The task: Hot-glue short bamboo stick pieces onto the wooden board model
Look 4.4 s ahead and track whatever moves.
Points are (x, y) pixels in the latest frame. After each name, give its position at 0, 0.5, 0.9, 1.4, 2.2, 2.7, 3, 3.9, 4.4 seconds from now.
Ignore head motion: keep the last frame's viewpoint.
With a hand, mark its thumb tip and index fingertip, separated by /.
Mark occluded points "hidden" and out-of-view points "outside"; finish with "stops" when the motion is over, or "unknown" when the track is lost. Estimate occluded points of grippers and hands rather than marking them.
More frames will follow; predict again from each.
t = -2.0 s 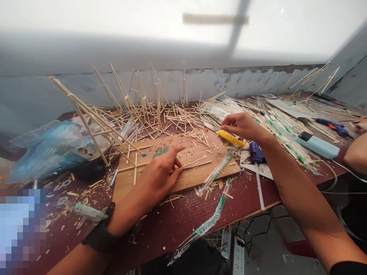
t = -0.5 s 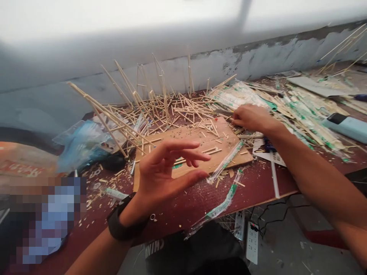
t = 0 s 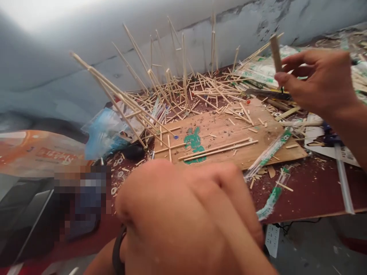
wooden-handled carving knife: (277, 60) (330, 39) (238, 129) (204, 168) (232, 133) (254, 91) (252, 98) (245, 125) (245, 124)
thin bamboo stick: (221, 151) (221, 151) (221, 151) hidden hidden (241, 156) (227, 142) (225, 146) (222, 146)
right hand: (266, 79)/(274, 71) (284, 74)/(310, 52) (247, 49)/(261, 61) (204, 158)/(223, 159) (215, 117)/(238, 122) (248, 80)/(258, 89) (244, 83)/(252, 93) (225, 130)/(231, 132) (224, 130)/(229, 132)

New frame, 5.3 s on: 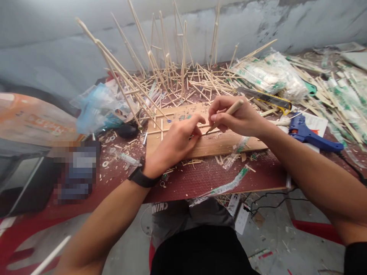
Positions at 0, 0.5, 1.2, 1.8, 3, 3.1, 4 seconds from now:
wooden-handled carving knife: (225, 116) (225, 116) (220, 114) hidden (206, 99) (207, 100) (234, 95)
thin bamboo stick: (210, 133) (209, 132) (199, 137) (199, 137) hidden hidden hidden
left hand: (195, 135)/(206, 126) (195, 135)/(205, 126) (190, 104)/(185, 84) (210, 101)/(204, 76) (210, 102)/(206, 82) (212, 100)/(208, 73) (200, 116)/(205, 95)
right hand: (210, 120)/(213, 120) (210, 120)/(212, 121) (207, 120)/(206, 121) (194, 118)/(202, 124) unknown

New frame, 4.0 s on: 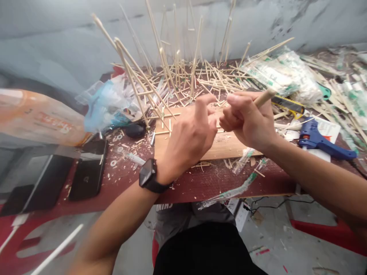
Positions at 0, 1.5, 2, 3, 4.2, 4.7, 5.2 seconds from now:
thin bamboo stick: hidden (217, 129) (217, 128) (222, 138) (223, 131) (232, 131) (232, 131)
short bamboo stick piece: hidden hidden hidden hidden (218, 137) (214, 134) (206, 143)
left hand: (214, 119)/(222, 100) (212, 131)/(218, 122) (214, 131)/(215, 124) (219, 140)/(220, 137) (209, 135)/(212, 127) (203, 135)/(210, 126) (202, 132)/(207, 111)
right hand: (223, 93)/(247, 115) (223, 129)/(229, 135) (223, 131)/(227, 134) (227, 138)/(227, 142) (228, 126)/(220, 124) (249, 98)/(247, 108) (268, 121)/(271, 119)

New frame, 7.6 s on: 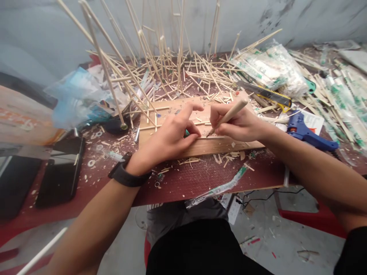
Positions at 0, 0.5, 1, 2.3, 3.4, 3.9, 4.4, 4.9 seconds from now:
wooden-handled carving knife: (228, 117) (225, 116) (225, 109) (214, 108) (232, 108) (336, 34) hidden hidden
short bamboo stick piece: (209, 137) (209, 138) hidden hidden (208, 137) (217, 134) (210, 127) (209, 131)
left hand: (194, 135)/(205, 114) (198, 124)/(203, 103) (216, 113)/(214, 59) (215, 115)/(220, 102) (202, 137)/(204, 131) (201, 137)/(203, 132) (197, 130)/(202, 132) (205, 131)/(207, 134)
right hand: (215, 129)/(222, 131) (212, 127)/(219, 130) (202, 132)/(213, 131) (187, 113)/(191, 120) (226, 82)/(226, 118) unknown

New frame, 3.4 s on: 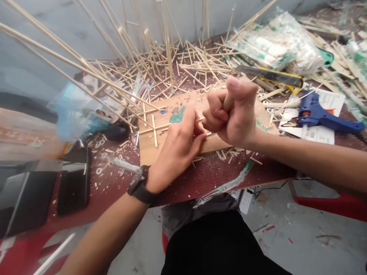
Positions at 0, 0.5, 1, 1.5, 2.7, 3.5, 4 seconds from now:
short bamboo stick piece: (208, 134) (217, 130) (209, 123) (209, 127) (216, 129) (213, 117) (214, 114)
left hand: (202, 134)/(202, 129) (201, 135)/(201, 130) (196, 127)/(200, 130) (205, 128)/(207, 131) (208, 132)/(208, 135) (190, 125)/(194, 118) (198, 126)/(203, 125)

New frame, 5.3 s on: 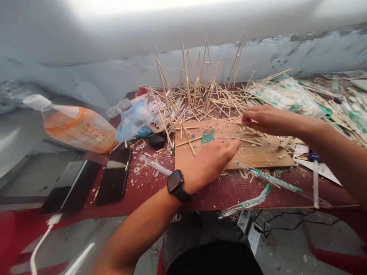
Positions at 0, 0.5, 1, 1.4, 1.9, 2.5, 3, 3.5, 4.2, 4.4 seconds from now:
short bamboo stick piece: hidden hidden hidden (227, 138) (229, 139) (223, 147) (226, 149) stops
left hand: (224, 152)/(230, 153) (215, 143)/(222, 141) (215, 140)/(219, 133) (212, 137)/(215, 130) (215, 138)/(219, 133) (215, 138)/(220, 134) (216, 142)/(222, 137) (218, 149)/(224, 142) (218, 147)/(225, 142) (219, 147)/(226, 142)
right hand: (243, 123)/(248, 127) (245, 136)/(250, 139) (248, 124)/(244, 127) (255, 122)/(256, 125) (256, 121)/(255, 125) (241, 145)/(241, 148) (240, 143)/(239, 148) (233, 145)/(234, 149) stops

